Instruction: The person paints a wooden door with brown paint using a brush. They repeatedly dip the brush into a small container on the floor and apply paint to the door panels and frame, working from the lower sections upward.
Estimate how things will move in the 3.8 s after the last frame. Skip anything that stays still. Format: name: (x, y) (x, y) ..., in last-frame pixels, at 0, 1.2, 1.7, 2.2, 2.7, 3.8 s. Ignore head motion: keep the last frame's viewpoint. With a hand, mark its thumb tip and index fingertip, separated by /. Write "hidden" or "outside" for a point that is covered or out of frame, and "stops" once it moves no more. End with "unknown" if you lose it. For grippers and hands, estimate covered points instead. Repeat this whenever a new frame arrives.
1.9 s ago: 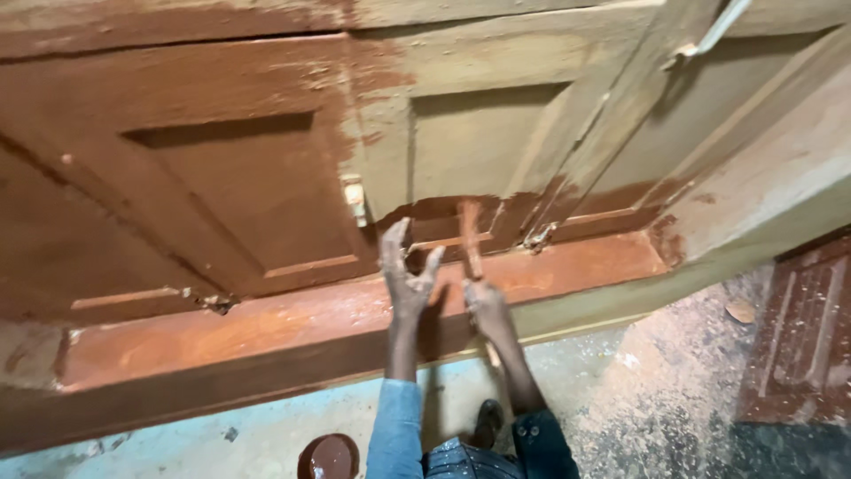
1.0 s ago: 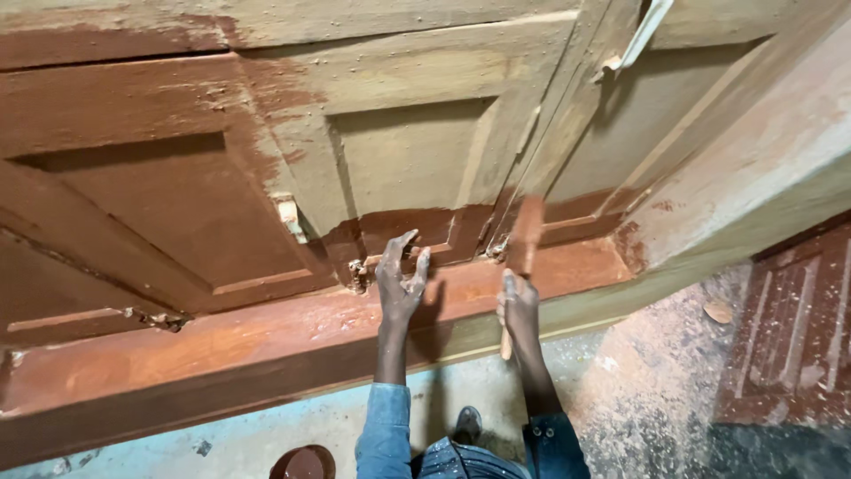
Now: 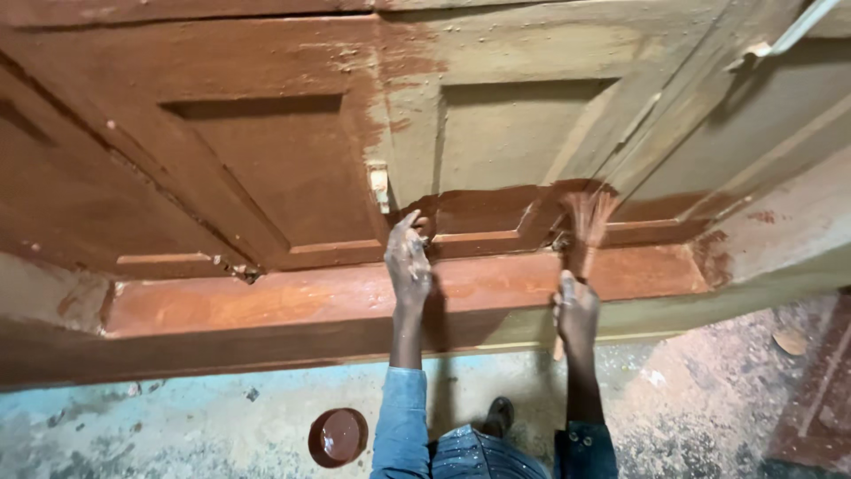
wide wooden-handled paintbrush: (578, 263) (559, 261) (592, 246) (545, 247) (688, 255) (634, 266)
left hand: (415, 233)/(416, 213) (514, 244)/(515, 219) (527, 239)/(525, 209) (513, 230)/(502, 194) (579, 222)/(569, 192) (568, 236)/(573, 233)
right hand: (567, 273)/(559, 292) (549, 274)/(546, 294) (577, 251)/(568, 263) (543, 265)/(545, 269) (669, 255)/(654, 274) (623, 271)/(621, 281)

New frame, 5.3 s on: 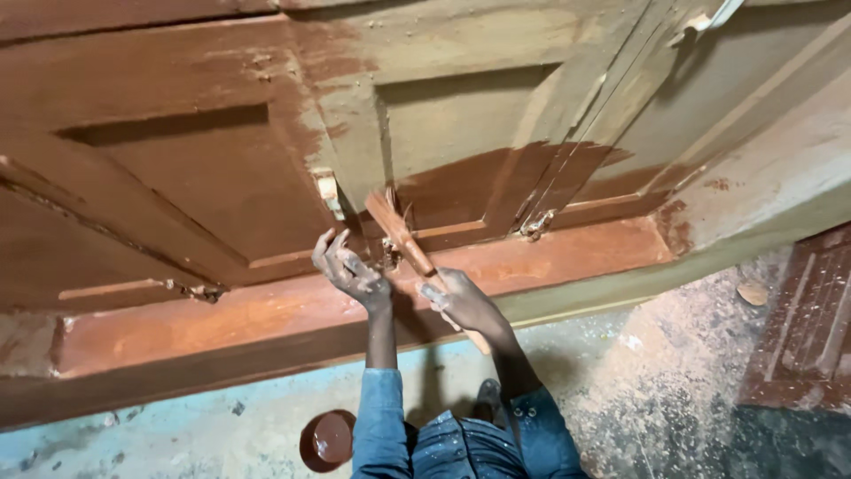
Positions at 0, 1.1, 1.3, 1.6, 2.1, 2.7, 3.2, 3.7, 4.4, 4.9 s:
wide wooden-handled paintbrush: (422, 263) (380, 263) (383, 277) (384, 310) (393, 239) (377, 320) (475, 246) (388, 279) (545, 249) (583, 219)
left hand: (345, 253)/(346, 233) (293, 252)/(274, 234) (293, 249)/(261, 237) (288, 246)/(252, 234) (290, 246)/(250, 234) (298, 251)/(262, 230) (360, 251)/(329, 220) (336, 248)/(295, 216) (397, 234)/(379, 209) (478, 214)/(481, 186)
right hand: (420, 289)/(426, 295) (377, 279)/(386, 291) (383, 295)/(394, 309) (383, 315)/(397, 327) (378, 269)/(389, 289) (378, 326)/(377, 339) (466, 259)/(451, 274) (396, 295)/(395, 309) (539, 264)/(526, 273) (571, 225)/(569, 243)

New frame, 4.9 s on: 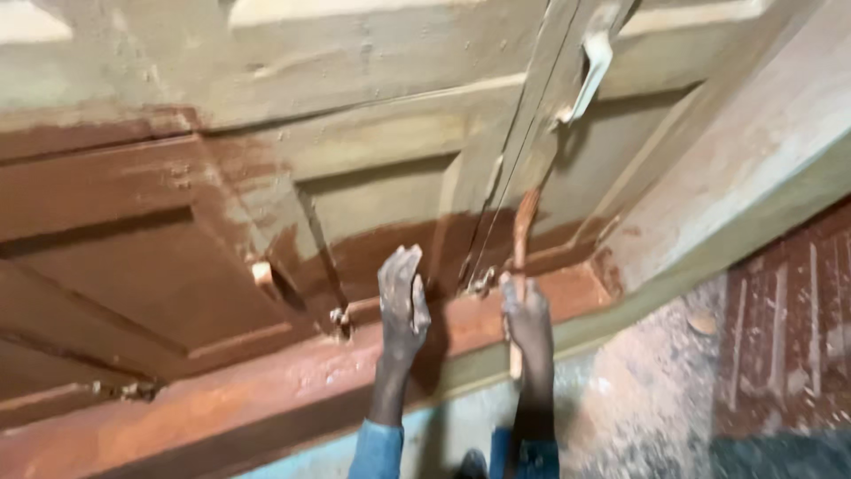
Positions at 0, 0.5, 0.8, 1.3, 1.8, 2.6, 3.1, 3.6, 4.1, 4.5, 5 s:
wide wooden-handled paintbrush: (519, 273) (478, 298) (516, 279) (566, 280) (534, 284) (619, 273) (541, 305) (646, 277) (609, 306) (615, 300) (608, 283)
left hand: (417, 282)/(415, 256) (427, 282)/(394, 254) (431, 269)/(397, 245) (453, 267)/(432, 240) (464, 257)/(448, 239) (553, 276)/(540, 257) (524, 274)/(510, 255) (551, 258)/(539, 237) (609, 250)/(597, 228) (605, 250)/(570, 222) (585, 253)/(560, 228)
right hand: (509, 280)/(512, 296) (478, 320)/(476, 308) (516, 299)/(509, 299) (553, 296)/(546, 305) (539, 310)/(536, 302) (607, 284)/(605, 295) (548, 323)/(549, 323) (637, 283)/(631, 291) (603, 308)/(606, 323) (610, 299)/(612, 311) (601, 293)/(607, 296)

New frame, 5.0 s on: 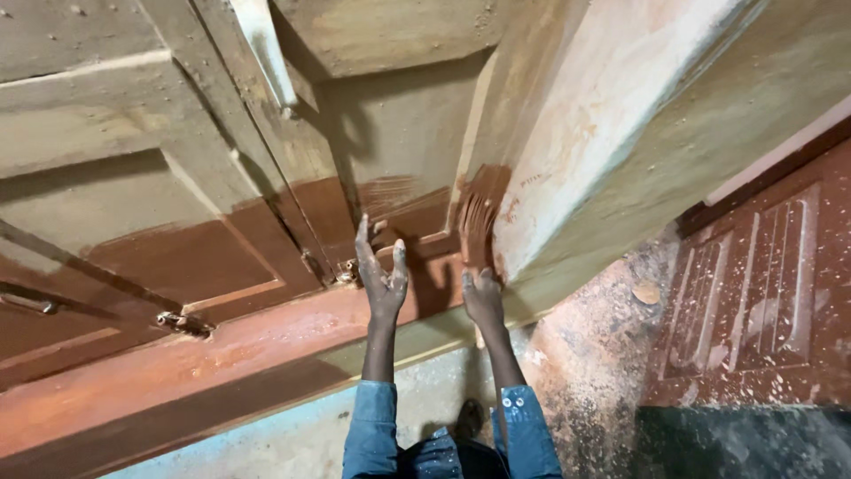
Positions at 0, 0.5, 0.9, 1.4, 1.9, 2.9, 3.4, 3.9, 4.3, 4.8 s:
wide wooden-handled paintbrush: (476, 263) (492, 257) (468, 252) (450, 288) (526, 203) (481, 255) (413, 265) (390, 288) (462, 247) (394, 283)
left hand: (399, 245)/(363, 218) (423, 252)/(382, 219) (409, 250)/(395, 227) (406, 254)/(400, 236) (391, 259)/(386, 244) (393, 256)/(363, 227) (326, 262)/(303, 246) (293, 264)/(282, 251) (308, 259)/(294, 243) (304, 267)/(285, 248)
right hand: (464, 275)/(478, 276) (490, 268)/(488, 284) (473, 263)/(463, 276) (451, 286)/(447, 306) (521, 213)/(505, 230) (484, 262)/(465, 286) (416, 263)/(399, 284) (399, 299)/(398, 302) (453, 264)/(450, 269) (392, 308)/(401, 295)

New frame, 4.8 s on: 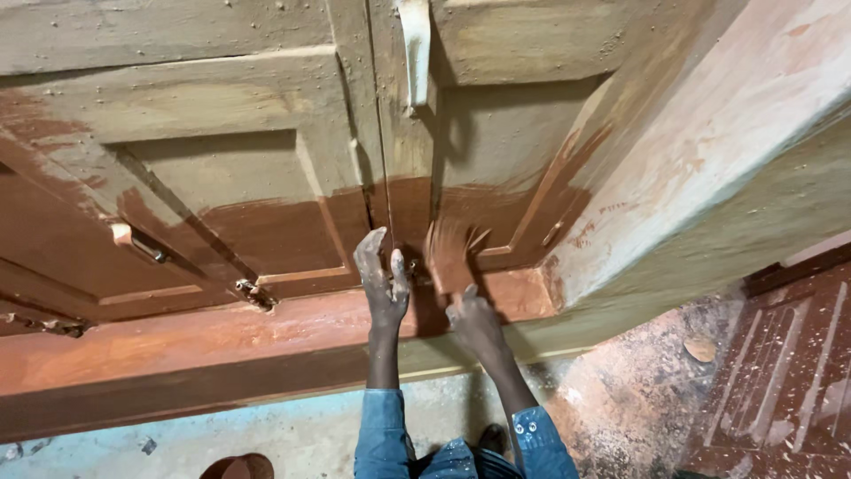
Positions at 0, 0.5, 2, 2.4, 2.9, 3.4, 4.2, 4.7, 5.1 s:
wide wooden-handled paintbrush: (459, 286) (465, 291) (459, 306) (509, 259) (459, 281) (479, 290) (515, 265) (564, 261) (555, 287)
left hand: (396, 252)/(383, 232) (406, 251)/(388, 228) (425, 259)/(356, 233) (436, 260)/(371, 229) (425, 248)/(386, 222) (428, 239)/(413, 220) (455, 257)/(432, 225) (463, 252)/(453, 229) (512, 252)/(510, 230)
right hand: (453, 310)/(463, 299) (463, 310)/(471, 303) (467, 306)/(463, 327) (508, 274)/(493, 288) (463, 285)/(463, 305) (489, 301)/(487, 323) (516, 273)/(502, 289) (558, 276)/(544, 294) (552, 291)/(544, 310)

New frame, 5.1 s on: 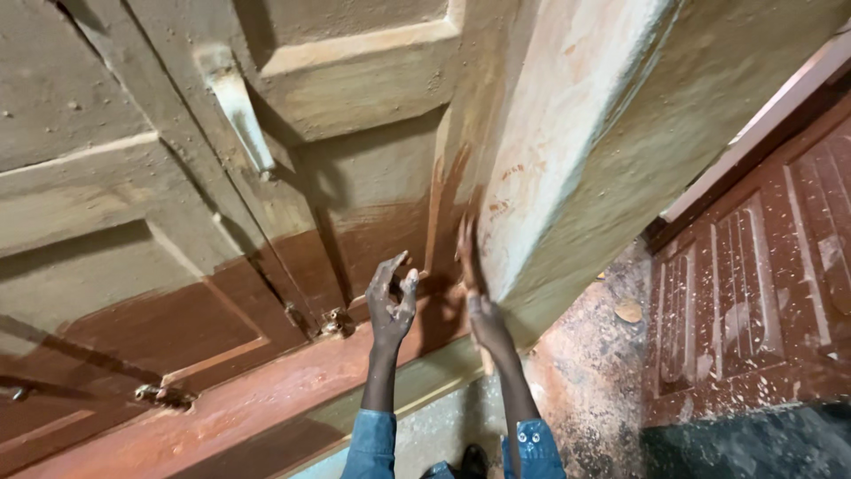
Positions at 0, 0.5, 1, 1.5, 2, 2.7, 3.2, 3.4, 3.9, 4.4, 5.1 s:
wide wooden-handled paintbrush: (475, 289) (483, 270) (468, 263) (474, 281) (476, 216) (477, 309) (504, 237) (481, 273) (471, 297) (528, 191) (473, 309)
left hand: (412, 272)/(405, 252) (407, 271)/(405, 256) (416, 266)/(413, 251) (407, 262)/(417, 249) (399, 262)/(406, 249) (440, 269)/(440, 255) (436, 279)/(434, 264) (430, 280)/(428, 266) (428, 287)/(428, 274) (416, 289)/(414, 275) (419, 283)/(419, 267)
right hand: (472, 293)/(471, 313) (484, 275)/(483, 289) (463, 283)/(477, 276) (472, 282)/(480, 296) (476, 242)/(486, 229) (466, 307)/(469, 314) (501, 258)/(494, 269) (483, 274)/(474, 291) (473, 289)/(465, 309) (528, 219)/(510, 231) (473, 303)/(462, 325)

